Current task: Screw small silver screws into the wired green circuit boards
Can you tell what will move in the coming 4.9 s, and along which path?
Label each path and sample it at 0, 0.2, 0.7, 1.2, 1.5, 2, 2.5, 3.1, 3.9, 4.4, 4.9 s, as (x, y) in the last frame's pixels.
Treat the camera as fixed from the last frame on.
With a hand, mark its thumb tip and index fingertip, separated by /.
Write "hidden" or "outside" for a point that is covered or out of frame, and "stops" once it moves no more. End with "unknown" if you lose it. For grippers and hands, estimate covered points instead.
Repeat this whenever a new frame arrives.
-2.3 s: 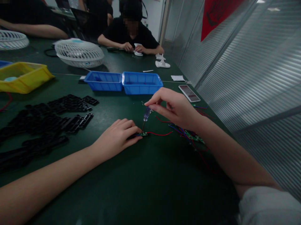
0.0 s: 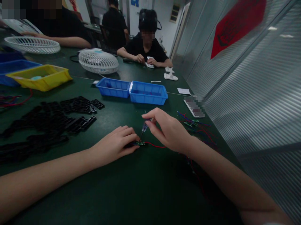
small screwdriver with clear purple handle: (145, 128) (146, 126) (148, 126) (151, 132) (149, 132) (147, 129) (152, 133) (147, 130) (152, 132) (147, 130) (153, 136)
right hand: (148, 124)/(142, 118) (153, 122)/(145, 117) (153, 118)/(150, 117) (153, 124)/(154, 125) (154, 126)/(147, 120) (156, 123)/(150, 121) (154, 124)/(157, 128) (155, 125)/(150, 123) (157, 125)/(149, 123) (154, 124)/(149, 122) (151, 126)/(158, 131)

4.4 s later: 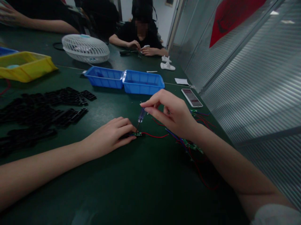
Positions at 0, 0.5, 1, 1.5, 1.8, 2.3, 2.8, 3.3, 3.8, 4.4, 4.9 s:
small screwdriver with clear purple handle: (142, 117) (149, 124) (145, 118) (144, 120) (150, 123) (143, 119) (143, 118) (149, 121) (143, 121) (144, 118) (146, 122)
right hand: (150, 110)/(144, 108) (146, 113)/(155, 120) (149, 114)/(145, 109) (148, 113)/(147, 112) (147, 112)/(156, 118) (147, 115)/(145, 109) (148, 111)/(146, 109) (149, 112)/(153, 119) (145, 116)/(147, 111) (148, 111)/(148, 109) (151, 114)/(143, 115)

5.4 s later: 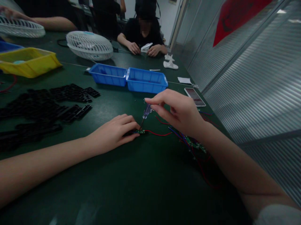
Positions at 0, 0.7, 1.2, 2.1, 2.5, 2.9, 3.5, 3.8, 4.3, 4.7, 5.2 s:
small screwdriver with clear purple handle: (146, 113) (152, 118) (151, 119) (148, 117) (147, 117) (153, 123) (149, 119) (156, 120) (151, 120) (153, 123) (148, 125)
right hand: (157, 108)/(148, 104) (153, 106)/(158, 111) (157, 112)/(146, 110) (150, 114)/(141, 105) (150, 112)/(147, 105) (152, 109)/(160, 121) (147, 112)/(151, 112) (153, 109)/(160, 118) (152, 113)/(150, 115) (150, 114)/(157, 117) (146, 121)/(150, 121)

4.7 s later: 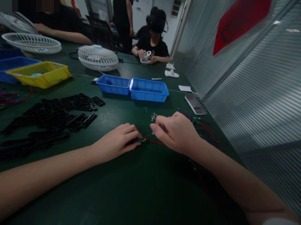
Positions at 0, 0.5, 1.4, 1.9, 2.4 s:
small screwdriver with clear purple handle: (154, 133) (149, 135) (155, 137) (149, 128) (153, 133)
right hand: (151, 125)/(157, 128) (147, 132)/(151, 131) (145, 139)/(150, 136) (154, 124)/(148, 120) (151, 125)/(160, 131)

